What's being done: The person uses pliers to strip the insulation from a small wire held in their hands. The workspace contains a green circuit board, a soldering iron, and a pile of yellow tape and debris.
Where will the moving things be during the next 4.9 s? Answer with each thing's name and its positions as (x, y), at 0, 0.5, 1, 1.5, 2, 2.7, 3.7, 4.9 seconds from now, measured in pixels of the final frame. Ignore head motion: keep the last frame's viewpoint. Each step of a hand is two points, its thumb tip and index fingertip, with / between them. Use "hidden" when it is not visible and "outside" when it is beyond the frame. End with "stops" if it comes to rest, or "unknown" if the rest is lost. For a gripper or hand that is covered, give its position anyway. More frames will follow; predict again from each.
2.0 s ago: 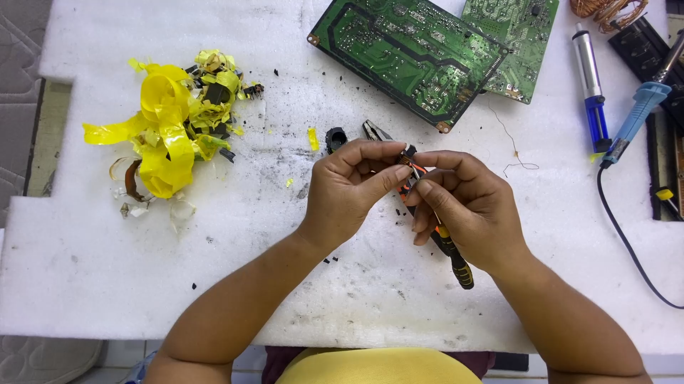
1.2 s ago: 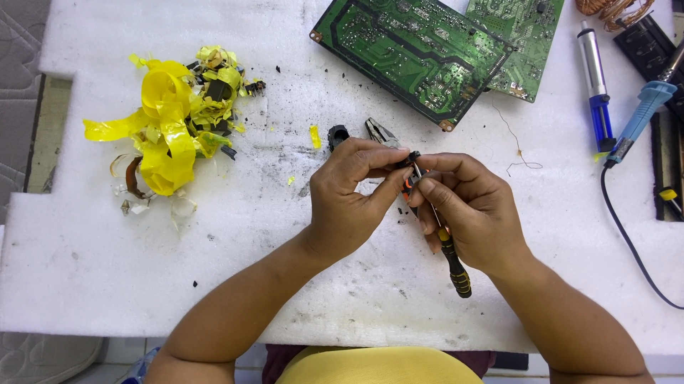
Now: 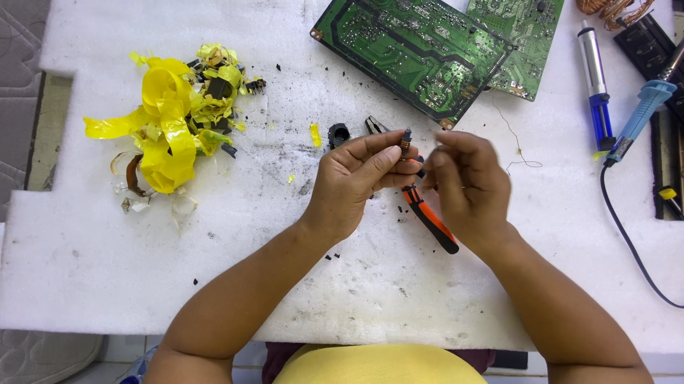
small black component with copper winding: (406, 142) (407, 146) (405, 151) (404, 153) (407, 151) (410, 158) (413, 161) (401, 144)
screwdriver with black and yellow handle: (443, 216) (439, 201) (434, 186) (432, 185) (438, 178) (441, 172) hidden (434, 148)
left hand: (396, 154)/(404, 134) (394, 153)/(405, 134) (396, 156)/(406, 138) (396, 152)/(404, 141) (394, 151)/(407, 139) (402, 165)/(404, 152) (399, 161)/(408, 148) (387, 150)/(397, 138)
right hand: (441, 158)/(440, 140) (446, 182)/(432, 138) (440, 193)/(419, 153) (435, 191)/(413, 157) (439, 183)/(415, 152) (449, 179)/(424, 147) (423, 170)/(419, 150) (428, 170)/(420, 169)

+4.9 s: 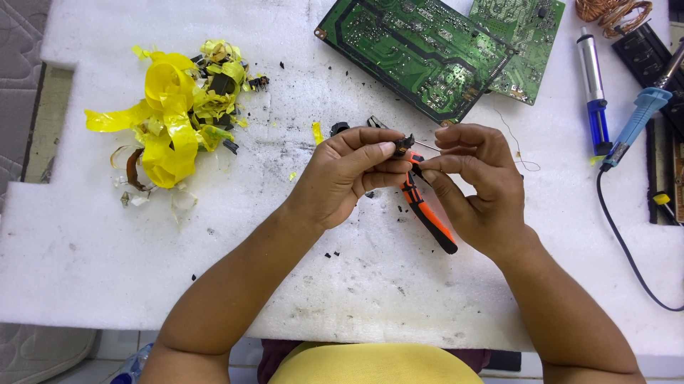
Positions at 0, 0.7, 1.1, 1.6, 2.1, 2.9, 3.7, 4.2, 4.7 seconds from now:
screwdriver with black and yellow handle: (436, 148) (432, 149) (435, 151) (433, 139) (435, 157) (427, 172) stops
left hand: (389, 149)/(400, 138) (386, 146)/(402, 135) (385, 139)/(402, 138) (389, 147)/(402, 135) (386, 141)/(401, 127) (390, 145)/(405, 135) (394, 151)/(405, 140) (401, 157)/(407, 137) (402, 155)/(406, 137)
right hand: (430, 169)/(422, 169) (446, 165)/(437, 151) (449, 153)/(438, 144) (448, 149)/(444, 145) (447, 171)/(438, 122) (431, 186)/(419, 135) (430, 187)/(418, 137) (428, 187)/(412, 141) (430, 192)/(419, 145)

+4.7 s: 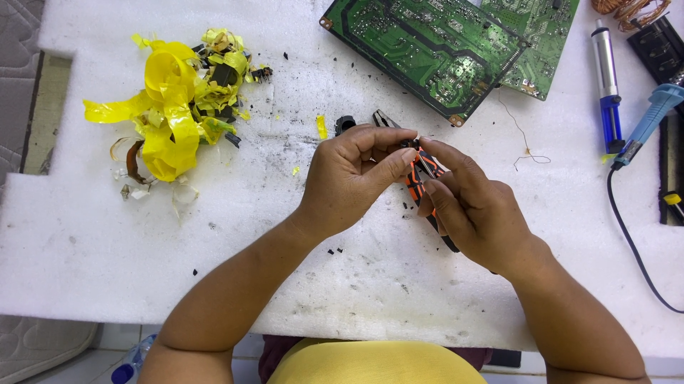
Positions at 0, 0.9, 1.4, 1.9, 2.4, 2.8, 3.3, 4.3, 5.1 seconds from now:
screwdriver with black and yellow handle: (432, 174) (432, 172) (436, 172) (432, 176) (434, 175) (432, 175) (430, 171) (463, 209) (455, 208)
left hand: (410, 152)/(414, 132) (408, 152)/(409, 139) (406, 147)/(408, 144) (407, 150)/(410, 142) (410, 153)/(413, 138) (407, 151)/(410, 141) (408, 150)/(410, 144) (406, 145)/(408, 148) (405, 143)/(410, 124)
right hand: (438, 189)/(427, 141) (434, 186)/(423, 150) (441, 180)/(426, 151) (437, 189)/(428, 144) (437, 189)/(427, 145) (435, 187)/(424, 147) (435, 182)/(423, 152) (452, 176)/(434, 142) (434, 181)/(421, 136)

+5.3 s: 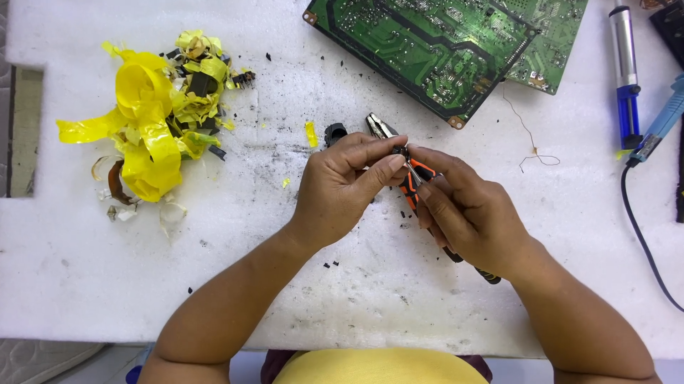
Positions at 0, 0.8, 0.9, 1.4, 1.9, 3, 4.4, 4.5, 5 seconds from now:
small black component with copper winding: (401, 151) (397, 143) (395, 139) (405, 147) (414, 159) (406, 153) stops
screwdriver with black and yellow handle: (451, 222) (449, 211) (444, 210) (437, 215) (449, 220) (439, 220) (449, 214) (447, 216) (435, 223)
left hand: (395, 159)/(401, 137) (389, 147)/(398, 126) (390, 147)/(399, 127) (399, 156)/(405, 134) (409, 171)/(415, 151) (401, 167)/(401, 144) (397, 158)/(400, 139) (396, 156)/(400, 138) (394, 150)/(399, 141)
right hand: (428, 193)/(410, 151) (429, 179)/(406, 138) (424, 179)/(406, 134) (427, 181)/(419, 131) (434, 174)/(416, 139) (429, 184)/(418, 140) (443, 174)/(423, 140) (441, 177)/(421, 140) (425, 190)/(414, 141)

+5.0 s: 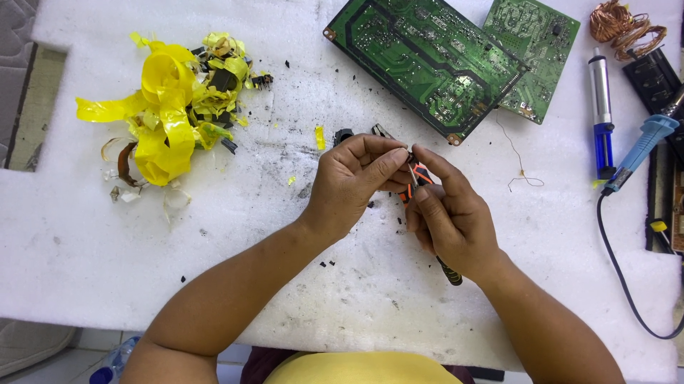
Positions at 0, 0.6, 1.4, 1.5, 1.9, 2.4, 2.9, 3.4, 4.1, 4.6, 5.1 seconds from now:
screwdriver with black and yellow handle: (433, 224) (437, 232) (445, 242) (447, 242) (450, 238) (455, 240) (456, 241) (448, 237) stops
left hand: (400, 153)/(404, 147) (406, 160)/(404, 155) (407, 164)/(403, 158) (407, 165)/(404, 158) (405, 162)/(405, 157) (405, 162)/(404, 159) (406, 166)/(404, 160) (405, 162)/(402, 157) stops
right hand: (425, 193)/(419, 147) (423, 196)/(412, 155) (421, 203)/(403, 167) (422, 203)/(403, 168) (426, 200)/(404, 172) (431, 195)/(407, 169) (429, 197)/(409, 175) (425, 192)/(412, 172) (425, 195)/(411, 165) (423, 196)/(411, 175) (426, 193)/(409, 175)

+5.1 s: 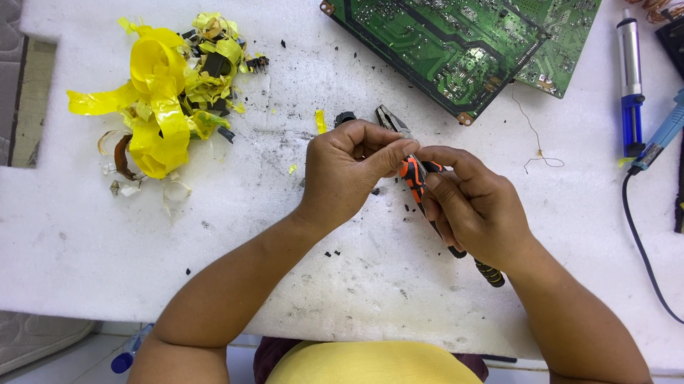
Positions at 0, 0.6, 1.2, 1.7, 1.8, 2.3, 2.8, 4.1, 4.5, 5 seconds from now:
small black component with copper winding: hidden (405, 146) (412, 133) (414, 131) (417, 133) (419, 134) (421, 136) (422, 147) stops
left hand: (411, 146)/(403, 142) (407, 137)/(399, 133) (405, 141)/(406, 124) (404, 147)/(404, 124) (405, 146)/(407, 125) (412, 150)/(412, 125) (415, 154)/(413, 130) (417, 155)/(417, 138) stops
right hand: (434, 178)/(416, 159) (434, 179)/(415, 157) (447, 166)/(430, 147) (448, 171)/(428, 150) (442, 174)/(424, 153) (438, 178)/(425, 148) (441, 179)/(423, 151) (437, 186)/(434, 147) (438, 184)/(433, 150) (440, 184)/(434, 154)

